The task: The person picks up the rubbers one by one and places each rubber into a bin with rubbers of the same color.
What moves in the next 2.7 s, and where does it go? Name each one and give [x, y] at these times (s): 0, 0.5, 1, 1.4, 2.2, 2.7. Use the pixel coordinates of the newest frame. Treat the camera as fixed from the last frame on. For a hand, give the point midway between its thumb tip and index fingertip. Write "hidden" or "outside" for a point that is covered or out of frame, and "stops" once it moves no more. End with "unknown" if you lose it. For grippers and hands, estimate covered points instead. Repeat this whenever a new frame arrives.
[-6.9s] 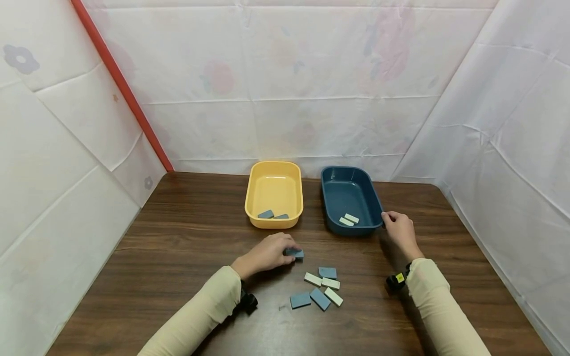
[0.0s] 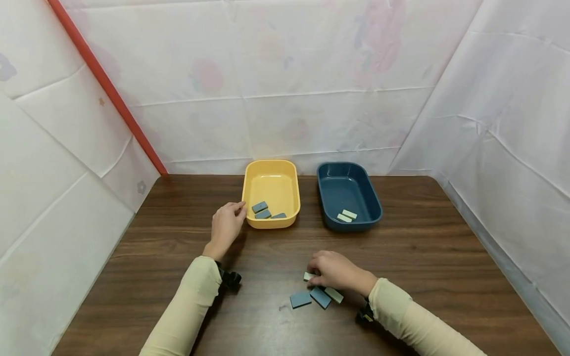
white rubber: [310, 277] [308, 274] [310, 251] [317, 228] [335, 203] [331, 208]
right hand: [302, 282] [302, 278] [303, 255] [310, 232] [326, 204] [324, 209]

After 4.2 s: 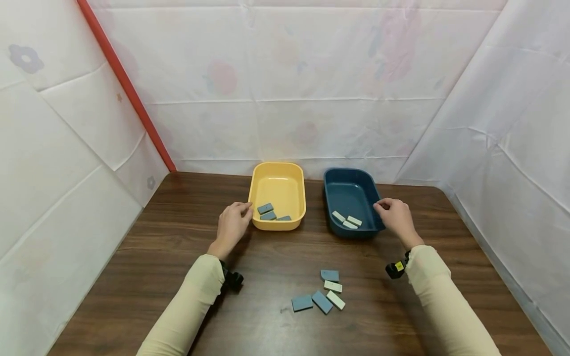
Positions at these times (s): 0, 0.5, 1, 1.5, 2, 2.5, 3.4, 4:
left hand: [244, 206] [244, 207] [244, 205] [270, 223] [285, 254] [295, 277] [301, 310] [299, 301]
right hand: [369, 205] [381, 214] [380, 215] stops

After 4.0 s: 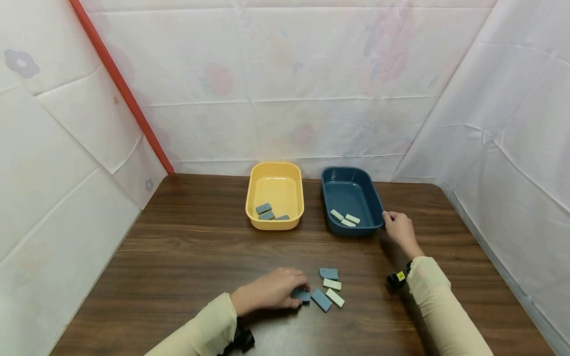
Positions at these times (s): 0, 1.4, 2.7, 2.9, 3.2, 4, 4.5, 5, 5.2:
blue-grey rubber: [301, 296] [294, 255] [277, 210] [276, 206] [278, 206] [283, 209] stops
left hand: [298, 300] [290, 257] [272, 211] [271, 208] [274, 209] [277, 211] [278, 205] [263, 199] [257, 197]

